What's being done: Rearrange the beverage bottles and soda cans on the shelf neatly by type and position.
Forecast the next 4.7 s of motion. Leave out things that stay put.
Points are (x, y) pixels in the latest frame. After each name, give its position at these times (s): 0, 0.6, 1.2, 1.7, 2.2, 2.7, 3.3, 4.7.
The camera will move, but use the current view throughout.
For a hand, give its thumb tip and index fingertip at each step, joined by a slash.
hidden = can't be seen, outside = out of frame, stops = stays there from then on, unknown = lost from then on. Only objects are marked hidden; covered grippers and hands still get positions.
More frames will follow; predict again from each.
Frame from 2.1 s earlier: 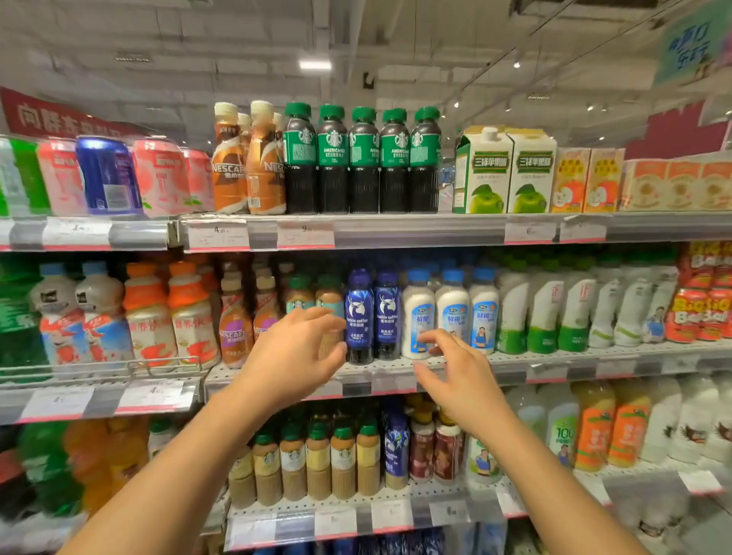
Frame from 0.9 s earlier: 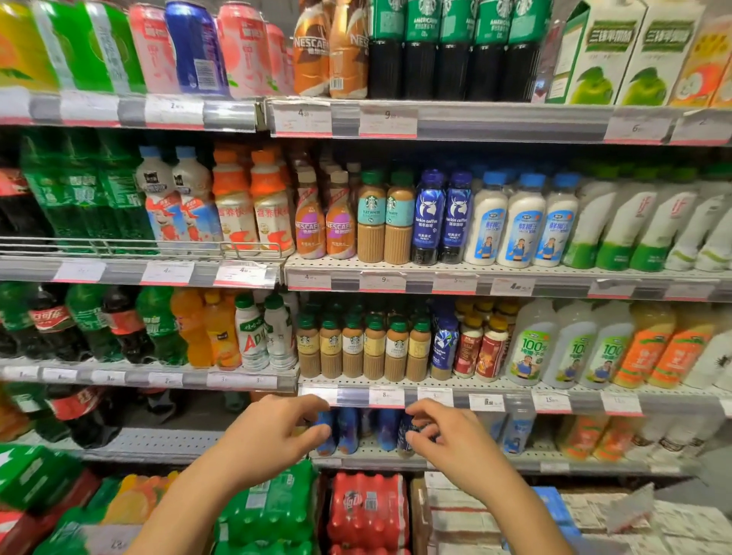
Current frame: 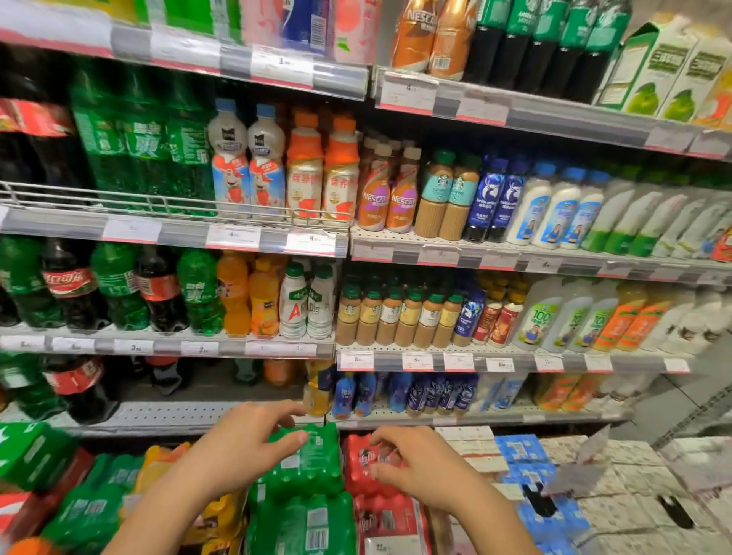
Minute Maid orange juice bottle: (264, 300) (264, 300) (264, 300) (264, 300) (260, 301) (265, 308) (230, 366) outside
left hand: (310, 430)/(312, 404) (318, 352)/(317, 337) (260, 306)/(262, 285) (183, 253)/(192, 232) (171, 263)/(183, 233) (179, 266)/(184, 232) (211, 362)/(211, 304) outside
right hand: (369, 467)/(366, 442) (371, 367)/(365, 354) (323, 330)/(324, 318) (264, 295)/(272, 278) (253, 277)/(260, 284) (259, 294)/(267, 277) (215, 320)/(227, 302) outside

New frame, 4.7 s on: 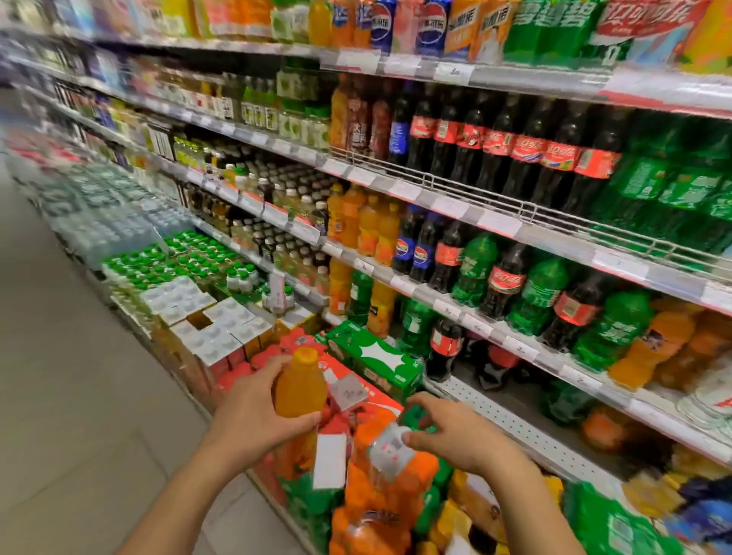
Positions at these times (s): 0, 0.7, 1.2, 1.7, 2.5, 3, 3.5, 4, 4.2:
Minute Maid orange juice bottle: (299, 406) (236, 278) (227, 228) (230, 197) (266, 199) (318, 196) (345, 206) (346, 212) (346, 213)
orange Fanta bottle: (352, 217) (352, 217) (352, 217) (349, 228) (348, 230) (367, 250) (383, 263) (385, 273) (385, 275)
left hand: (325, 420)/(305, 363) (253, 277)/(239, 258) (241, 238)/(230, 211) (241, 210)/(235, 183) (273, 208)/(274, 189) (326, 206)/(324, 190) (351, 215)/(344, 207) (353, 210)/(348, 201) (352, 213)/(348, 203)
right hand: (401, 435)/(404, 399) (321, 283)/(331, 270) (316, 211)/(330, 194) (324, 195)/(333, 194) (329, 208)/(336, 204) (345, 221)/(348, 215) (364, 233)/(369, 225) (372, 238)/(376, 232) (373, 242)/(377, 234)

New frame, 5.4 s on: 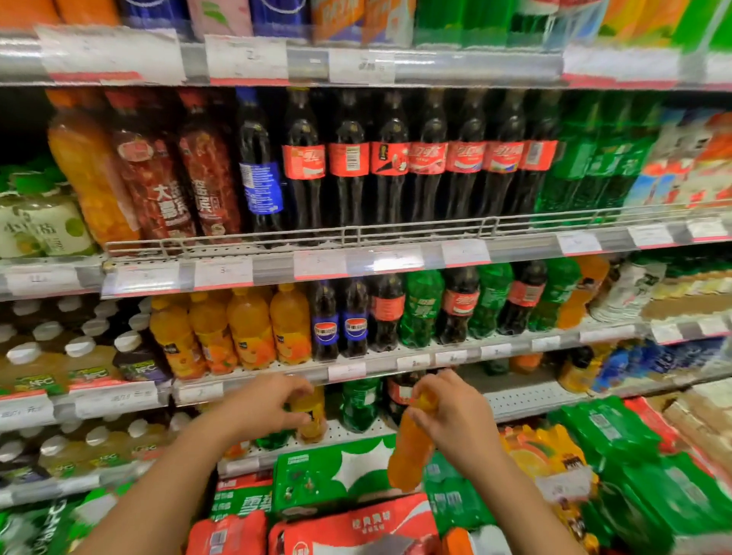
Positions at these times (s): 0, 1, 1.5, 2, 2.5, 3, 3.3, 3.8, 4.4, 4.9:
orange Fanta bottle: (414, 442) (636, 543) (631, 466) (685, 372) (693, 293) (645, 286) (625, 286) (619, 290) (625, 287) (625, 287)
left hand: (311, 417)/(315, 387) (488, 303)/(484, 255) (485, 309)/(486, 254) (508, 301)/(505, 260) (586, 290)/(587, 241) (579, 292)/(580, 243) (575, 291)/(577, 243) (574, 291)/(577, 243) (575, 294)/(576, 245) (590, 298)/(579, 250)
right hand: (407, 411)/(413, 398) (648, 515)/(666, 503) (658, 438)/(671, 426) (702, 353)/(708, 344) (715, 285)/(720, 278) (660, 269)/(659, 261) (641, 267)/(639, 258) (622, 278)/(630, 275) (621, 279)/(634, 269) (664, 330)/(652, 313)

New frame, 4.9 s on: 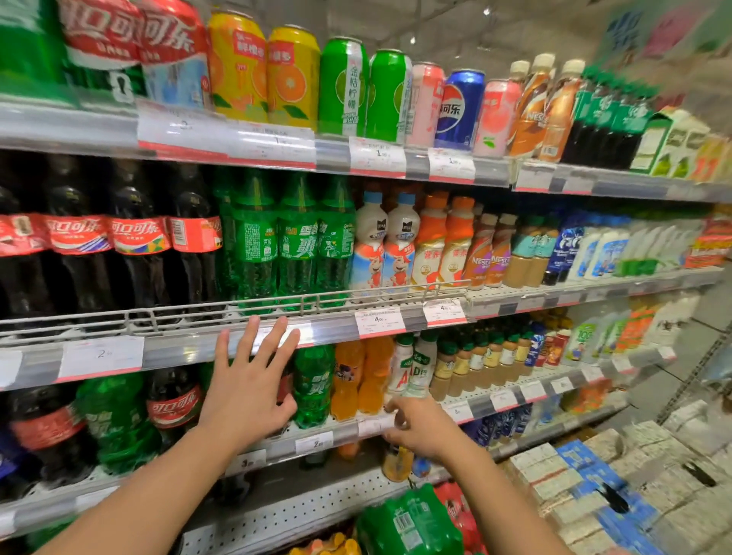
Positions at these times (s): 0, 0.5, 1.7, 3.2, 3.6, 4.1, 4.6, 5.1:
blue Pepsi can: (459, 110) (459, 110) (465, 106) (309, 163) (96, 146) outside outside outside
left hand: (289, 402)/(288, 339) (326, 353)/(333, 312) (350, 214)/(341, 163) (42, 193)/(66, 179) outside outside outside outside
right hand: (385, 432)/(387, 407) (398, 388)/(398, 365) (460, 96)/(489, 66) (277, 147)/(306, 112) (18, 112)/(102, 86) outside outside outside

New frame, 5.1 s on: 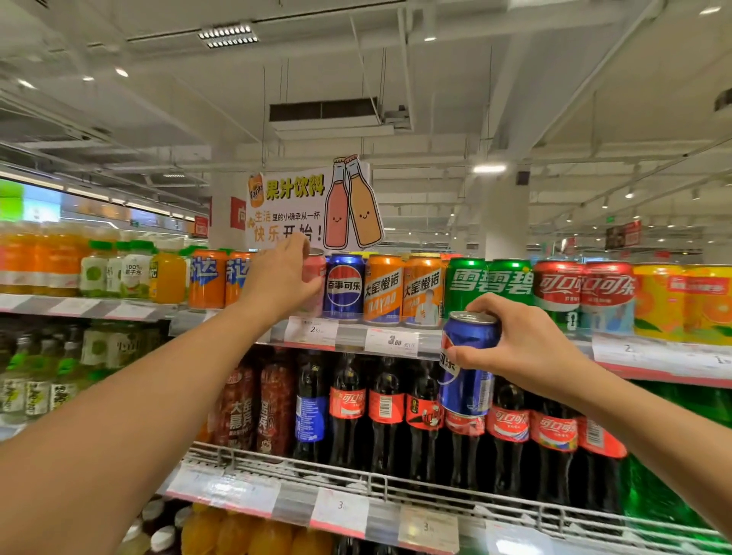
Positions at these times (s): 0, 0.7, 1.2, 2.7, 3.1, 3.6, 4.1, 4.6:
blue Pepsi can: (469, 363) (378, 304) (299, 265) (303, 282) (303, 282) (303, 282) hidden hidden
pink peach drink can: (311, 285) (280, 268) (186, 328) (254, 355) (378, 353) (668, 388) outside outside
left hand: (322, 278)/(308, 258) (296, 266)/(278, 230) (209, 325)/(190, 276) (279, 336)/(255, 292) (402, 323)/(371, 280) outside/(673, 284) outside outside
right hand: (448, 352)/(466, 326) (372, 303)/(380, 266) (296, 264)/(301, 229) (333, 259)/(341, 256) (388, 389)/(387, 327) (662, 411)/(652, 353) outside outside

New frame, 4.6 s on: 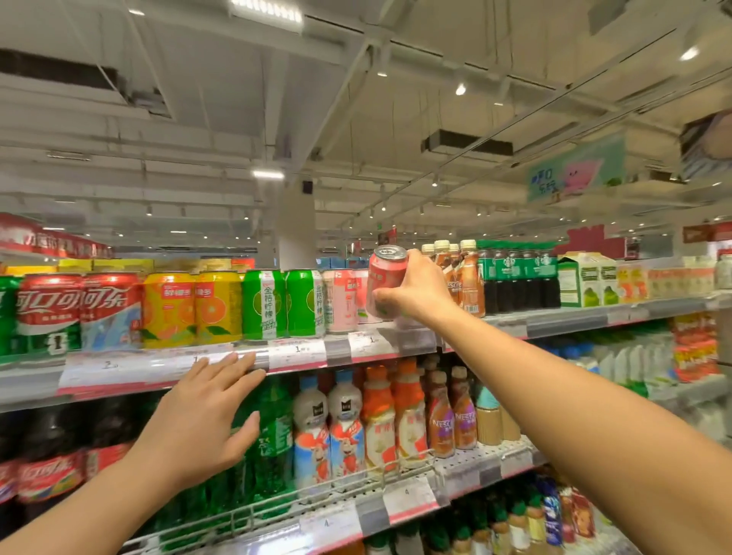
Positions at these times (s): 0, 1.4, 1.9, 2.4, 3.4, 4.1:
pink peach drink can: (387, 283) (378, 299) stops
left hand: (252, 422)/(254, 384) (252, 420)/(254, 384) (335, 288)/(334, 287) (369, 295)/(342, 278) (352, 290)/(359, 273) (355, 292)/(362, 271)
right hand: (373, 298)/(398, 269) (362, 283)/(382, 272) (373, 280)/(374, 267) (372, 285)/(384, 281) (389, 264)/(387, 268) (404, 268)/(399, 269)

